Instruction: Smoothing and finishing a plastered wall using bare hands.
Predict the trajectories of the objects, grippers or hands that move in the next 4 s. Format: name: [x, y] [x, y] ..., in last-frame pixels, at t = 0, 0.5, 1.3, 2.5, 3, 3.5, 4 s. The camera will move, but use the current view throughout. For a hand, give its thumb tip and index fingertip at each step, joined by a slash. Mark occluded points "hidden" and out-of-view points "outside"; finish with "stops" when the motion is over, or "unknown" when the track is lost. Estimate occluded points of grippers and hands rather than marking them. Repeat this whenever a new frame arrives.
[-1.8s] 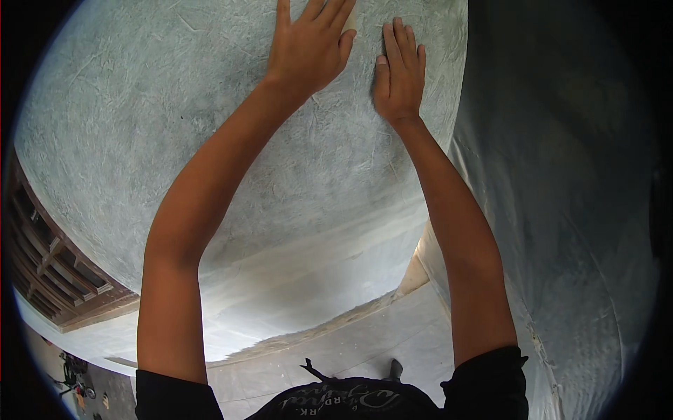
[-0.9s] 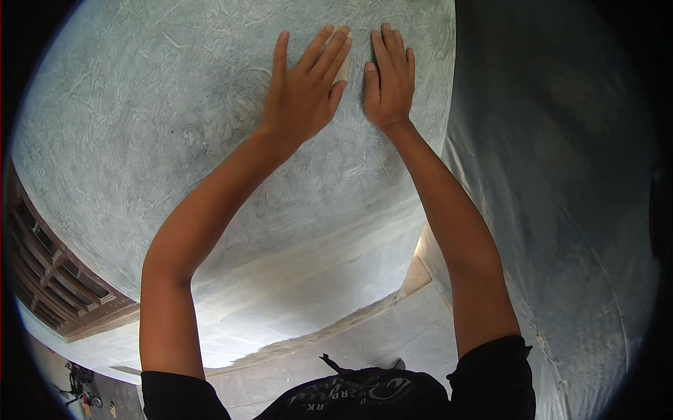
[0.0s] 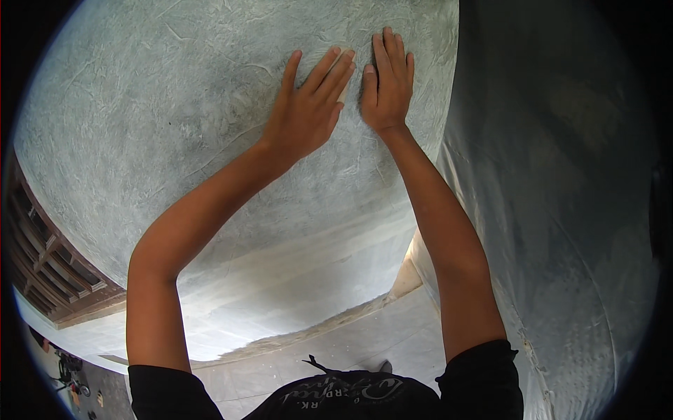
small pale sandpaper piece: [343, 92] [316, 32] hidden hidden [319, 32] [342, 62] [320, 25]
left hand: [333, 82]/[344, 45] [321, 56]/[331, 16] [330, 89]/[348, 53] [324, 86]/[342, 54] [316, 53]/[329, 19] [329, 80]/[346, 47] [318, 52]/[326, 15]

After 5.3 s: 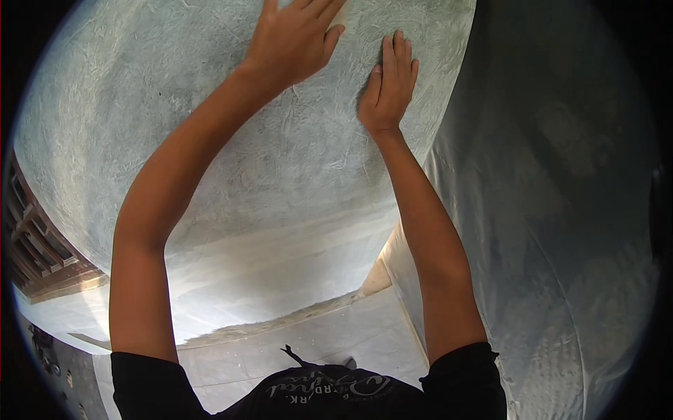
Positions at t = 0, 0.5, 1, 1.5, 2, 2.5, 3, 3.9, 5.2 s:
small pale sandpaper piece: [338, 18] [353, 83] hidden hidden hidden hidden hidden hidden hidden
left hand: [338, 46]/[349, 13] [346, 82]/[365, 51] [341, 49]/[354, 16] [340, 73]/[360, 40] [334, 45]/[346, 11] [342, 78]/[358, 48] [339, 49]/[354, 14] [338, 44]/[349, 13] [351, 74]/[365, 40]

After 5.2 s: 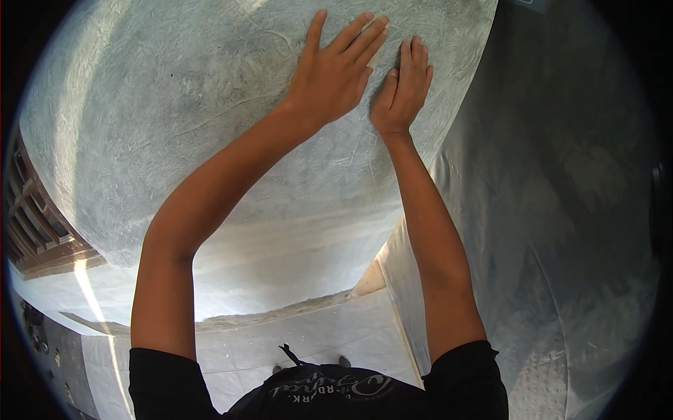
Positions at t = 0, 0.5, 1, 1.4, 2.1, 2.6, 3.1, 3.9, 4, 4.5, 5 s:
small pale sandpaper piece: hidden hidden hidden hidden hidden hidden [396, 54] [379, 52] [409, 19] [380, 64] [395, 39]
left hand: [365, 72]/[383, 41] [363, 61]/[380, 28] [368, 84]/[386, 52] [365, 65]/[383, 33] [362, 59]/[382, 26] [377, 68]/[401, 35] [354, 44]/[372, 9] [341, 37]/[364, 10] [344, 36]/[366, 11] [345, 38]/[366, 11] [352, 40]/[373, 14]

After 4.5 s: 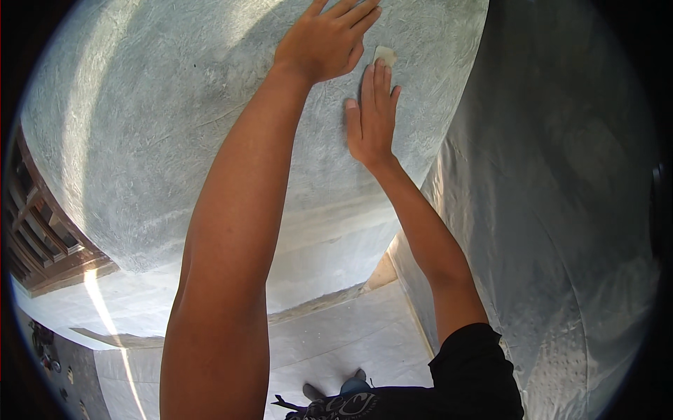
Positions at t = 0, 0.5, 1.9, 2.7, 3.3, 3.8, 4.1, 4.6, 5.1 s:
small pale sandpaper piece: [385, 57] [397, 33] [405, 24] [374, 56] [384, 40] [382, 39] [377, 47] [384, 40] [389, 38]
right hand: [349, 92]/[371, 59] [349, 85]/[376, 49] [376, 66]/[386, 39] [359, 83]/[372, 56] [362, 75]/[376, 47] [354, 79]/[364, 52] [353, 82]/[366, 55] [365, 71]/[375, 45] [362, 74]/[374, 49]

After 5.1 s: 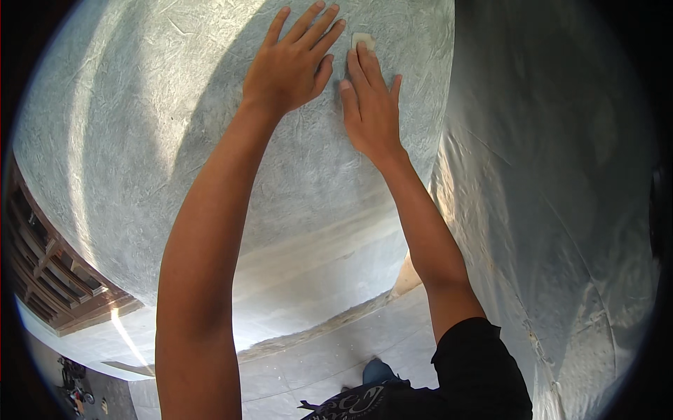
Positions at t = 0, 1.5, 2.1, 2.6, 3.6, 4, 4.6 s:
small pale sandpaper piece: [363, 43] [355, 53] [361, 25] [354, 70] [353, 57] [367, 32] [357, 51]
left hand: [327, 56]/[336, 20] [326, 58]/[338, 30] [325, 62]/[334, 27] [326, 63]/[336, 26] [328, 64]/[336, 28] [329, 66]/[337, 28] [327, 65]/[344, 31]
right hand: [343, 88]/[351, 58] [339, 92]/[347, 60] [338, 81]/[350, 46] [335, 110]/[346, 73] [347, 96]/[350, 61] [343, 84]/[356, 49] [329, 103]/[350, 62]

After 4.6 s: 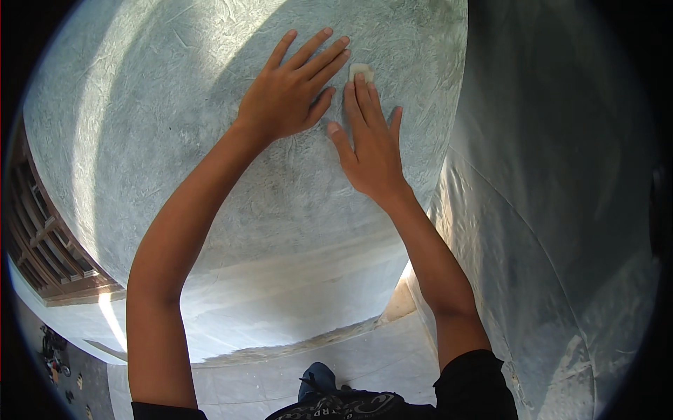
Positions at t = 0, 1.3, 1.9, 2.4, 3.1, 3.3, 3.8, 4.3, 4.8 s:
small pale sandpaper piece: [361, 75] [371, 47] [351, 96] [368, 55] [351, 96] [364, 61] [356, 81] [369, 64] [358, 89]
right hand: [327, 126]/[353, 85] [333, 100]/[362, 60] [324, 136]/[347, 96] [329, 110]/[356, 71] [322, 145]/[342, 105] [328, 125]/[350, 85] [334, 127]/[354, 87] [343, 127]/[359, 87] [334, 127]/[355, 87]

